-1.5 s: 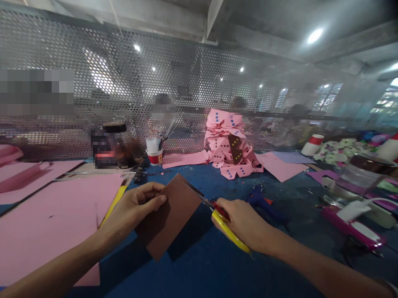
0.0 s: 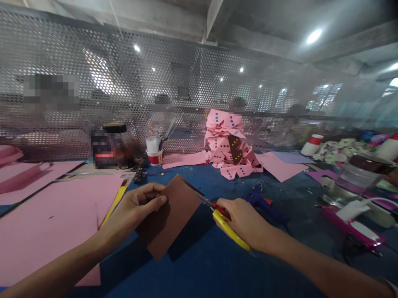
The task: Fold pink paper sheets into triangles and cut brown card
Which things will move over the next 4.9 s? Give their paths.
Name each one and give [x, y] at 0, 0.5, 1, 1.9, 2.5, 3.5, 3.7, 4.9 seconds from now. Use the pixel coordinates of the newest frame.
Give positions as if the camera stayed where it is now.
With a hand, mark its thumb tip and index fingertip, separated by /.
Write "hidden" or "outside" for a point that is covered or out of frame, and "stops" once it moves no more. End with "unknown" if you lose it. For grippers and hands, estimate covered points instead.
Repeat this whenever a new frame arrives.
yellow and red scissors: [217, 210] [217, 210] [217, 210] [215, 212] [215, 212] [222, 193] [222, 192] [218, 193]
brown card sheet: [170, 215] [170, 215] [170, 215] [173, 222] [173, 223] [159, 214] [158, 209] [150, 210]
left hand: [170, 195]/[168, 197] [170, 196]/[168, 198] [169, 196]/[168, 197] [173, 201]/[172, 203] [173, 203]/[171, 203] [163, 198]/[162, 193] [158, 195]/[157, 189] [199, 210]/[200, 213]
right hand: [217, 217]/[222, 219] [218, 217]/[223, 220] [217, 216]/[223, 219] [215, 219]/[219, 219] [216, 219]/[220, 220] [220, 201]/[229, 209] [219, 200]/[229, 207] [218, 202]/[225, 206]

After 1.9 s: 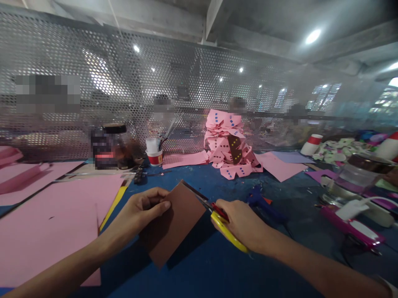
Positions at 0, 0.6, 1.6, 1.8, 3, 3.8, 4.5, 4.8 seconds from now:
yellow and red scissors: [215, 212] [215, 212] [222, 192] [222, 192] [218, 193] [217, 197] [220, 192] [219, 194]
brown card sheet: [173, 222] [173, 223] [159, 214] [158, 209] [150, 210] stops
left hand: [173, 201]/[172, 203] [173, 203]/[172, 203] [163, 198]/[162, 194] [158, 195]/[157, 190] [199, 210]/[200, 213] [201, 216]/[203, 214] [201, 223]/[204, 221] [202, 223]/[204, 220]
right hand: [215, 219]/[219, 218] [216, 219]/[220, 220] [220, 201]/[229, 209] [219, 199]/[229, 207] [218, 202]/[225, 206] [215, 207]/[223, 210] [210, 201]/[210, 213] [208, 203]/[211, 213]

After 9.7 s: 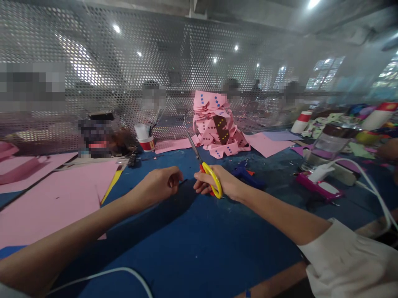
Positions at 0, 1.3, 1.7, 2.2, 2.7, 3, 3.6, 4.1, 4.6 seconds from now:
yellow and red scissors: [203, 166] [206, 163] [202, 165] [203, 165] [201, 167] [202, 177] [200, 182] stops
thin brown card strip: [182, 183] [184, 195] [184, 201] [184, 178] [173, 165] [178, 173] stops
left hand: [174, 186]/[181, 182] [190, 184]/[190, 187] [193, 189]/[189, 194] [186, 175]/[184, 174] [173, 159]/[171, 164] [172, 160]/[171, 163] [170, 158]/[168, 162] [171, 159]/[170, 165] [171, 159]/[170, 165]
right hand: [193, 175]/[198, 180] [191, 176]/[199, 172] [189, 180]/[197, 175] [192, 169]/[199, 177] [192, 173]/[202, 181] [191, 184]/[206, 186] [190, 188]/[204, 191] stops

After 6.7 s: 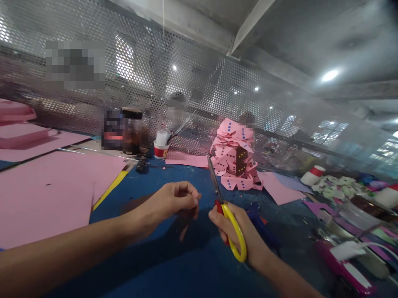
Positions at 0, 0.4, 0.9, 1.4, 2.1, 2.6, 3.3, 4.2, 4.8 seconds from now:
yellow and red scissors: [222, 205] [220, 210] [222, 207] [221, 218] [211, 247] [209, 251] [208, 251] [207, 249] [208, 247]
thin brown card strip: [188, 222] [205, 219] [203, 224] [178, 226] [172, 221] [172, 221] [170, 228] [172, 226] [173, 225]
left hand: [201, 201]/[197, 201] [208, 223]/[204, 223] [205, 234]/[198, 232] [179, 233]/[174, 230] [170, 225]/[172, 224] [172, 227]/[171, 230] [171, 230]/[170, 234] stops
right hand: [209, 212]/[214, 221] [205, 219]/[211, 219] [208, 220]/[212, 221] [214, 231]/[215, 231] [202, 251]/[217, 251] [199, 254]/[214, 256] [200, 253]/[213, 255] [200, 253]/[212, 255] [202, 249]/[214, 252]

